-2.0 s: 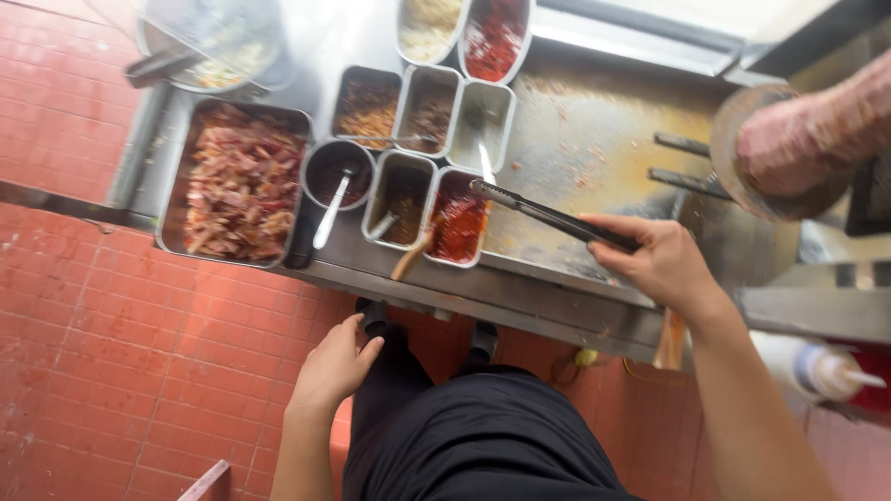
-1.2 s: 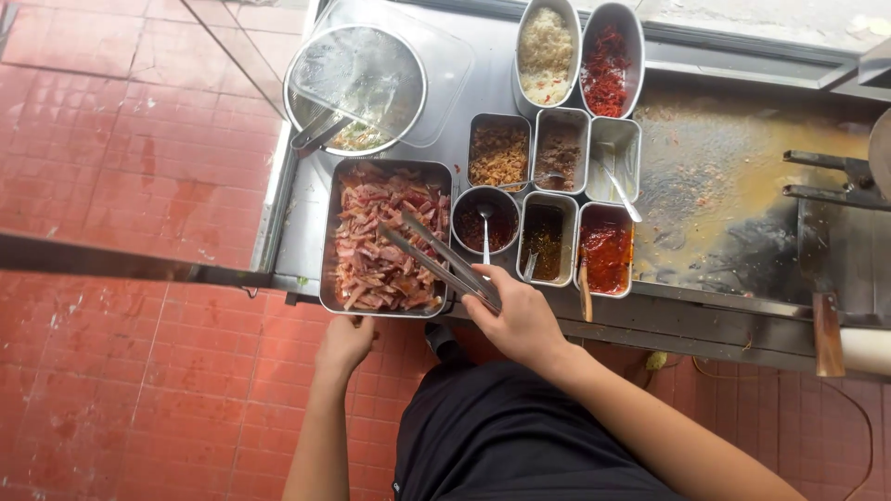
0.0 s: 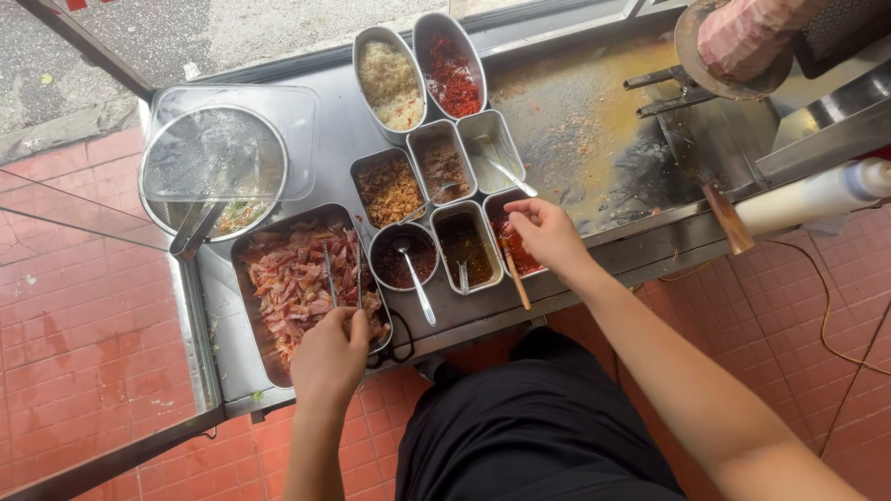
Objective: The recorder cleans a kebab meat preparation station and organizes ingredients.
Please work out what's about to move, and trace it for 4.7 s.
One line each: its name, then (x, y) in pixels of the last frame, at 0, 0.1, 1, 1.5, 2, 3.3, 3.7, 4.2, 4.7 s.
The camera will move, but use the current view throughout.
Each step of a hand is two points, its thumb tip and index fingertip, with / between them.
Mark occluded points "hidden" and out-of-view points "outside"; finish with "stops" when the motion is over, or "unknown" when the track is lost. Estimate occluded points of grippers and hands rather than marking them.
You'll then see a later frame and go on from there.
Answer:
steel tin of pâté: (441, 163) (441, 163) (441, 168) (441, 160) (401, 212) (488, 239) (599, 260) (803, 352) outside
long metal spoon: (425, 206) (425, 206) (425, 206) (418, 183) (348, 202) (559, 234) (636, 312) outside outside
left hand: (357, 311)/(355, 315) (376, 310)/(372, 315) (398, 352)/(382, 346) (413, 346)/(398, 334) (393, 289)/(392, 264) (460, 290)/(461, 266) (586, 298)/(583, 274) (838, 392)/(805, 349) outside
right hand: (512, 215)/(505, 208) (513, 207)/(509, 202) (475, 191)/(482, 205) (466, 172)/(474, 187) (455, 244)/(458, 258) (630, 273)/(621, 262) (735, 379)/(725, 366) outside outside

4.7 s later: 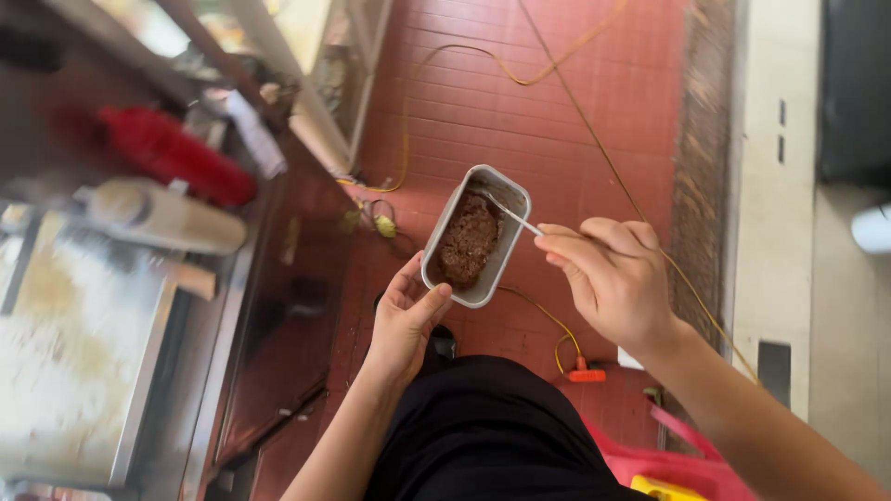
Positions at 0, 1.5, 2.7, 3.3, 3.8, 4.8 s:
steel tin of pâté: (476, 237) outside outside outside outside outside
long metal spoon: (512, 216) outside outside outside outside outside
left hand: (444, 287)/(431, 254) outside outside outside outside outside
right hand: (548, 252)/(545, 239) outside outside outside outside outside

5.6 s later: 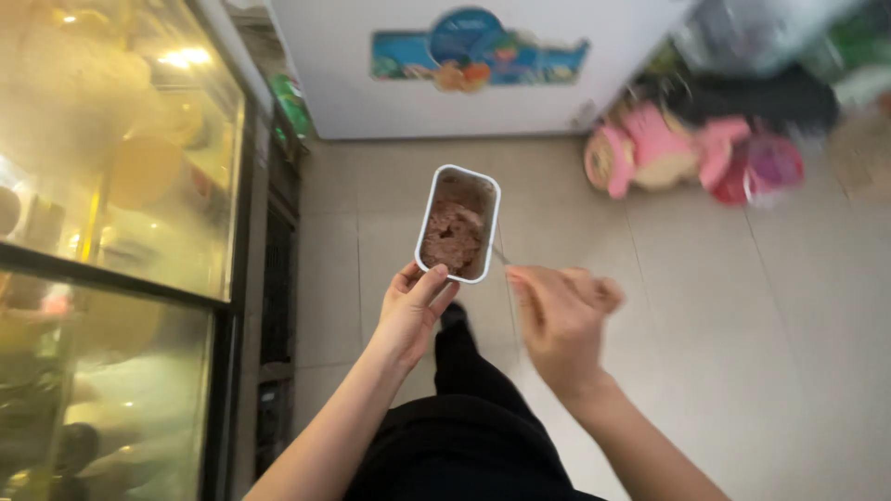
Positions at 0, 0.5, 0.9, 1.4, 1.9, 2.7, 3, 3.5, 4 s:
steel tin of pâté: (458, 224) (347, 37) outside outside outside outside outside outside outside
long metal spoon: (490, 245) (365, 60) outside outside outside outside outside outside outside
sliding glass fridge door: (125, 153) (125, 153) (125, 153) (125, 153) (125, 153) outside outside outside outside
left hand: (438, 269)/(431, 260) (333, 65)/(341, 68) outside outside outside outside outside (79, 63)/(71, 63) (29, 82)/(26, 69)
right hand: (512, 282)/(514, 278) (423, 16)/outside outside outside outside outside outside outside outside

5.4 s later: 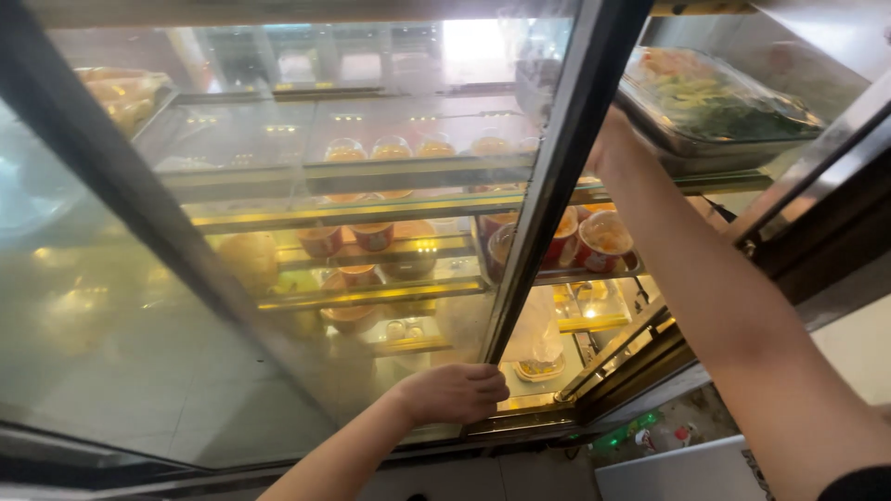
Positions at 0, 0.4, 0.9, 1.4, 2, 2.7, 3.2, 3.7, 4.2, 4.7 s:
sliding glass fridge door: (334, 237) (388, 244) (468, 272) (460, 307) (460, 307) hidden hidden hidden hidden hidden
left hand: (478, 406)/(476, 405) (564, 395)/(565, 391) (674, 388)/(676, 386) (699, 462)/(706, 458) outside outside outside outside outside outside
right hand: (572, 89)/(558, 96) (686, 318)/(676, 304) (869, 449)/(869, 437) (790, 450)/(783, 434) outside outside outside outside outside outside

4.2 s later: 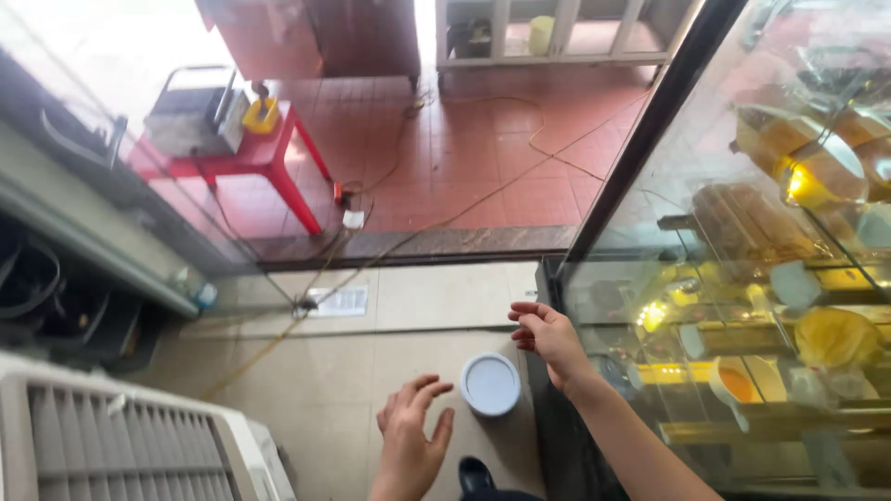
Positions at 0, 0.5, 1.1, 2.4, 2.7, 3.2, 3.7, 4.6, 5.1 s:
left hand: (448, 411)/(445, 384) (618, 431)/(642, 415) unknown
right hand: (524, 316)/(515, 308) (671, 467)/(658, 448) unknown

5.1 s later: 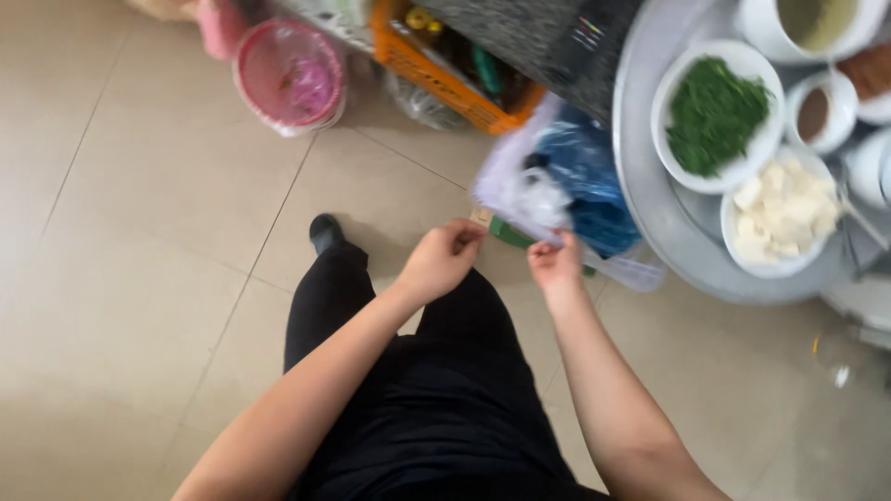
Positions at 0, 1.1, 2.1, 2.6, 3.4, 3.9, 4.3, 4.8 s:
white plastic basket: (564, 202) (571, 243) (580, 219) stops
clear plastic bag: (540, 198) (471, 191) (477, 195) (470, 197) (452, 178) (349, 134) (365, 143) (380, 151)
blue plastic bag: (585, 167) (585, 167) (585, 167) (585, 167) (585, 167) (607, 207) stops
left hand: (474, 244)/(481, 232) (443, 174)/(446, 188) (396, 149)/(413, 163) (360, 140)/(384, 142) (342, 142)/(363, 152) (246, 121)/(271, 110) (257, 130)/(265, 131) (279, 129)/(288, 130)
right hand: (563, 227)/(555, 231) (538, 282)/(531, 282) (553, 207)/(530, 209) (568, 227)/(562, 222) (529, 230)/(532, 213) (547, 229)/(548, 201) (554, 238)/(563, 213) (568, 241)/(573, 226)

